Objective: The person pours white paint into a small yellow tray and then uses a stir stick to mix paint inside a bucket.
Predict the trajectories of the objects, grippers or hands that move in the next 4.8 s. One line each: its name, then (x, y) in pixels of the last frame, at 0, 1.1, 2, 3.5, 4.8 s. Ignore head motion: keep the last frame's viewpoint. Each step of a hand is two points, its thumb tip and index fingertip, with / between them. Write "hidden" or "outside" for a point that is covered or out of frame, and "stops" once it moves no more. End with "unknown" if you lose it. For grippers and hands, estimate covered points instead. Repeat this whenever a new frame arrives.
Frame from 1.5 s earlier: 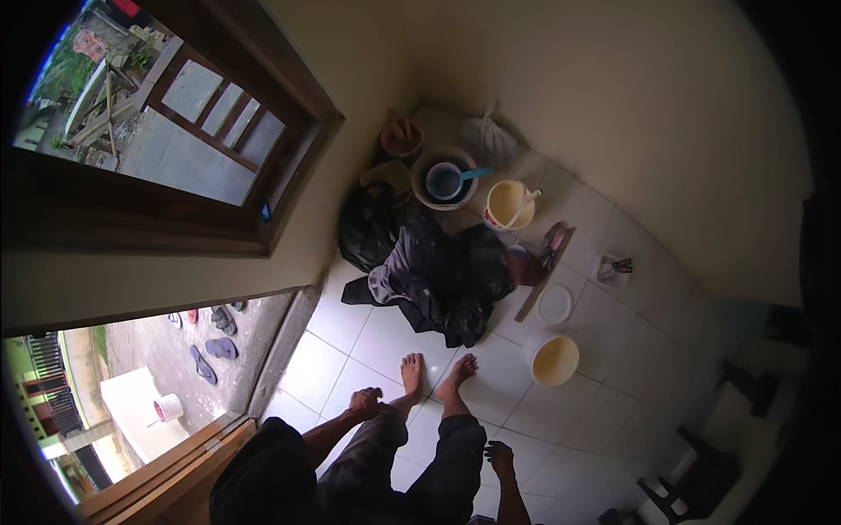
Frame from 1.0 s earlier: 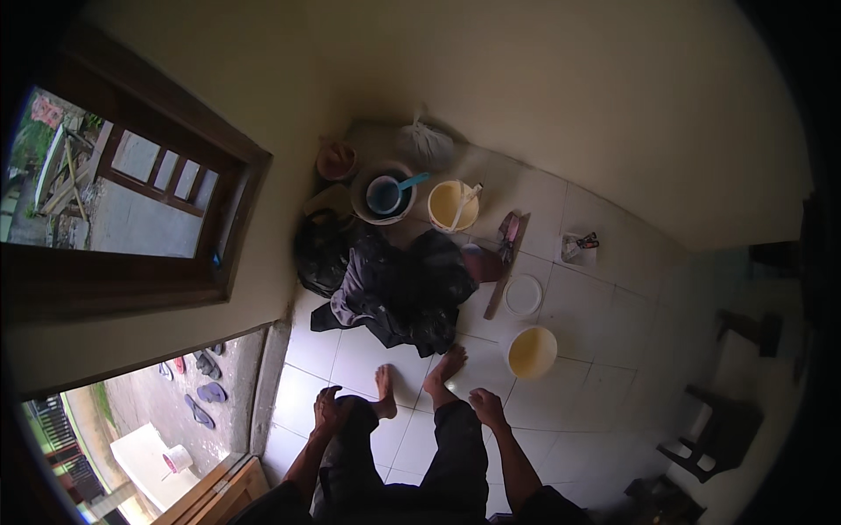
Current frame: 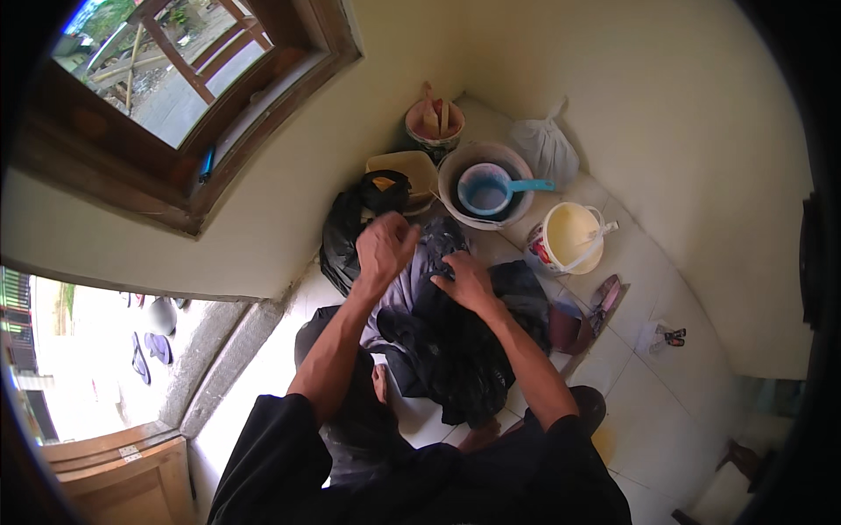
small yellow rectangular tray: (402, 176) (402, 176) (396, 179) (372, 160) (496, 239)
yellow-handled paintbrush: (386, 182) (386, 182) (393, 189) (362, 168) (495, 261)
left hand: (416, 231)/(405, 230) (365, 201)/(357, 212) (372, 196)/(363, 200) (333, 177)/(333, 189) (428, 227)/(422, 236)
right hand: (437, 279)/(448, 258) (529, 346)/(532, 332) (530, 350)/(529, 343) (518, 352)/(522, 343) (523, 386)/(536, 350)

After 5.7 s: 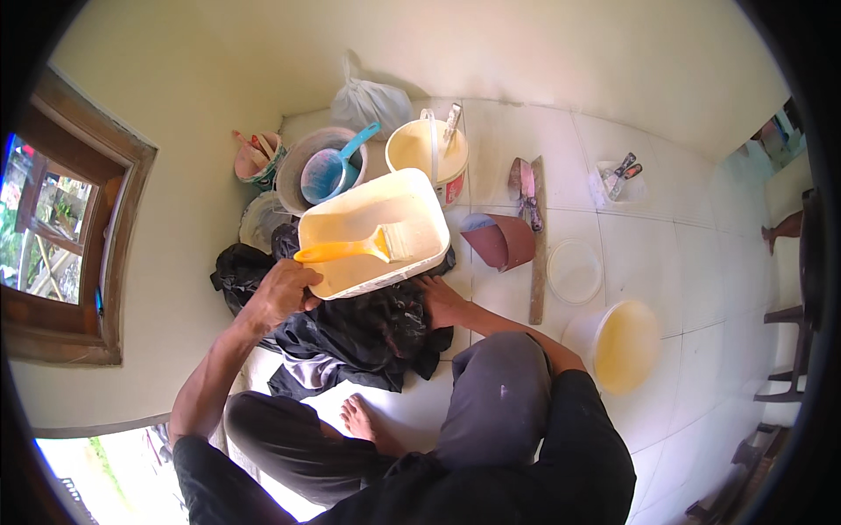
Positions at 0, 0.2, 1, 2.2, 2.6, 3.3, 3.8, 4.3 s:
small yellow rectangular tray: (374, 234) (405, 233) (490, 273) (490, 323) (494, 329) (490, 320) (489, 320) (496, 316)
yellow-handled paintbrush: (361, 247) (393, 245) (467, 300) (518, 294) (511, 297) (533, 284) (533, 290) (480, 341)
left hand: (315, 296)/(313, 288) (352, 298)/(354, 287) (464, 324)/(465, 341) (468, 359)/(472, 374) (474, 364)/(477, 378) (475, 356)/(479, 370) (473, 351)/(468, 364) (442, 330)/(451, 337)
right hand: (423, 321)/(406, 294) (466, 312)/(452, 293) (479, 306)/(474, 292) (522, 300)/(523, 294) (513, 301)/(514, 295) (530, 294)/(538, 292) (535, 297)/(539, 293) (483, 347)/(487, 342)

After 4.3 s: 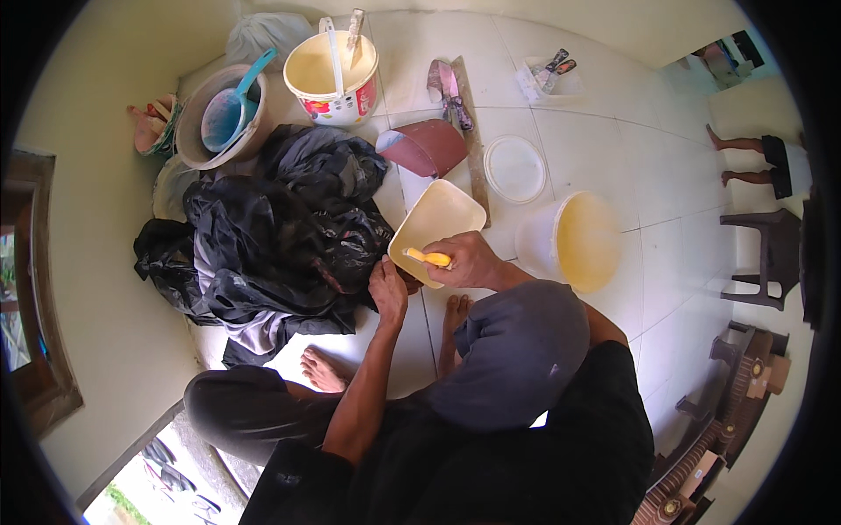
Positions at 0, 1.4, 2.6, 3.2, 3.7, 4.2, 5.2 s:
yellow-handled paintbrush: (424, 257) (475, 187) (472, 207) (475, 195) (489, 189) (492, 189) (475, 204)
left hand: (382, 255)/(394, 261) (386, 257)/(395, 266) (399, 254)/(392, 266) (249, 219)/(226, 226) (283, 203)/(267, 203) (425, 288)/(395, 307) (178, 215)/(176, 219)
right hand: (430, 264)/(433, 257) (477, 194)/(479, 189) (485, 198)/(483, 200) (477, 183)/(479, 190) (495, 173)/(493, 184) (507, 168)/(504, 181) (499, 189)/(488, 198)

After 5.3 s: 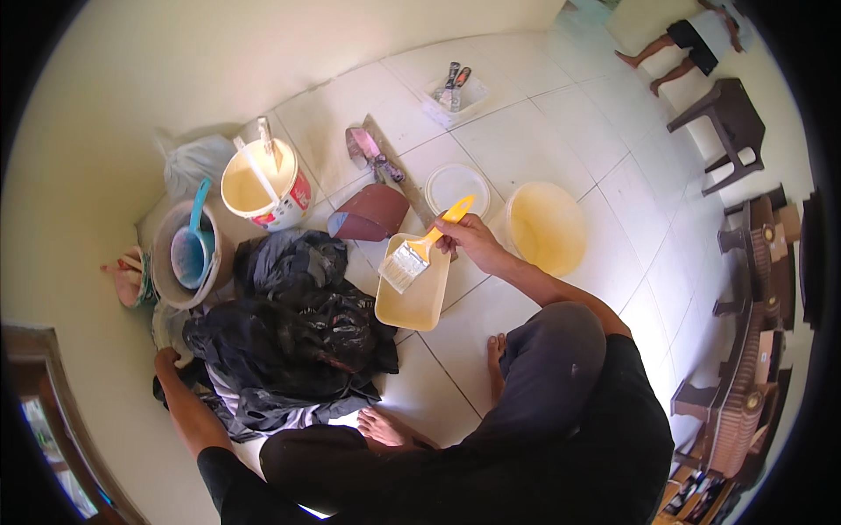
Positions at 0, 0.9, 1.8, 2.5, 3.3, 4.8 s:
yellow-handled paintbrush: (424, 245) (436, 241) (434, 247) (449, 226) (480, 194) (438, 212)
round paint-stained bowl: (172, 328) (185, 323) (108, 344) (396, 344) (512, 297) (511, 287)
left hand: (176, 357)/(173, 357) (182, 346)/(184, 347) (110, 386)/(106, 378) (327, 358)/(324, 338) (477, 311)/(462, 298) (421, 313)/(417, 317)
right hand: (440, 222)/(435, 235) (450, 215)/(445, 226) (451, 221)/(445, 236) (467, 206)/(457, 216) (503, 171)/(491, 182) (446, 182)/(447, 196)

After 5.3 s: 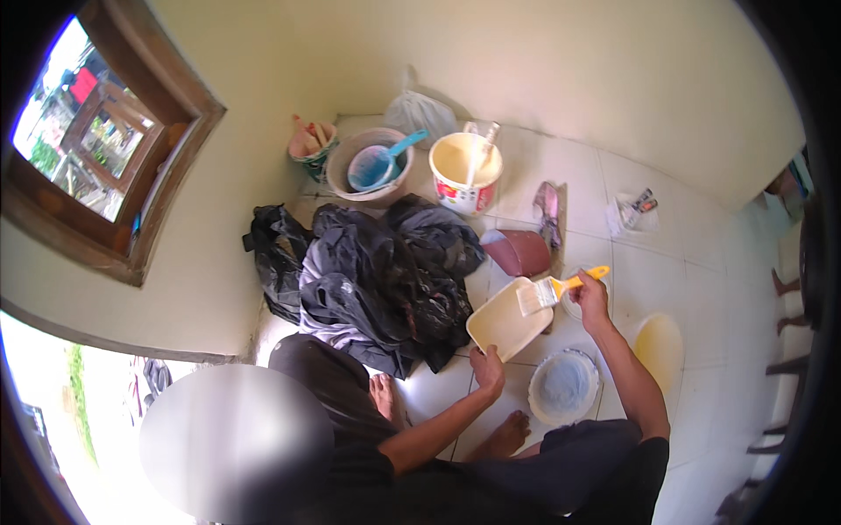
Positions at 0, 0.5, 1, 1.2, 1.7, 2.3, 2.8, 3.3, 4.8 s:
small yellow rectangular tray: (510, 320) (506, 317) (504, 320) (504, 320) (500, 316) (502, 326) (521, 331) (536, 337) (554, 354)
yellow-handled paintbrush: (559, 287) (562, 283) (553, 284) (555, 284) (558, 280) (557, 273) (565, 272) (604, 286) (625, 382)
left hand: (492, 344)/(483, 346) (489, 344)/(479, 345) (477, 340)/(481, 340) (474, 337)/(479, 342) (474, 342)/(478, 345) (465, 344)/(469, 343) (475, 336)/(477, 335) (491, 333)/(487, 334) (523, 340)/(512, 325)
right hand: (582, 270)/(574, 280) (576, 267)/(572, 274) (574, 266)/(567, 277) (576, 265)/(569, 277) (576, 262)/(570, 274) (577, 256)/(569, 268) (587, 254)/(576, 267) (629, 266)/(618, 278) (649, 392)/(638, 385)

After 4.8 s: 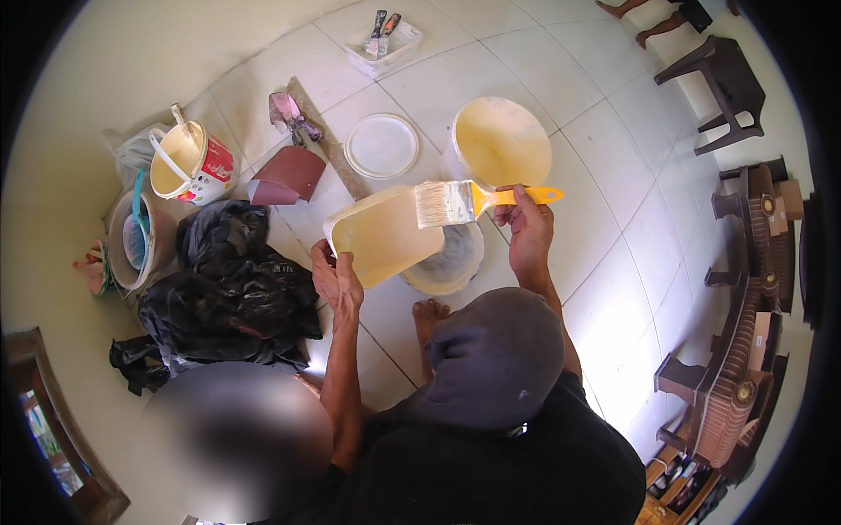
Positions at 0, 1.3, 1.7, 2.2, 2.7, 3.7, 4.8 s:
small yellow rectangular tray: (384, 236) (391, 226) (390, 224) (390, 220) (396, 215) (445, 227) (402, 217)
yellow-handled paintbrush: (484, 199) (495, 206) (497, 214) (487, 220) (480, 221) (502, 243) (466, 216)
left hand: (347, 250)/(331, 244) (360, 243)/(333, 227) (364, 242)/(334, 224) (370, 239)/(336, 219) (381, 239)/(345, 213) (450, 261)/(412, 211) (403, 225)/(355, 208)
right hand: (523, 188)/(503, 191) (533, 199)/(513, 199) (534, 207)/(513, 205) (511, 220)/(499, 213) (497, 228)/(490, 216) (484, 240)/(479, 226) (475, 231)/(474, 209)

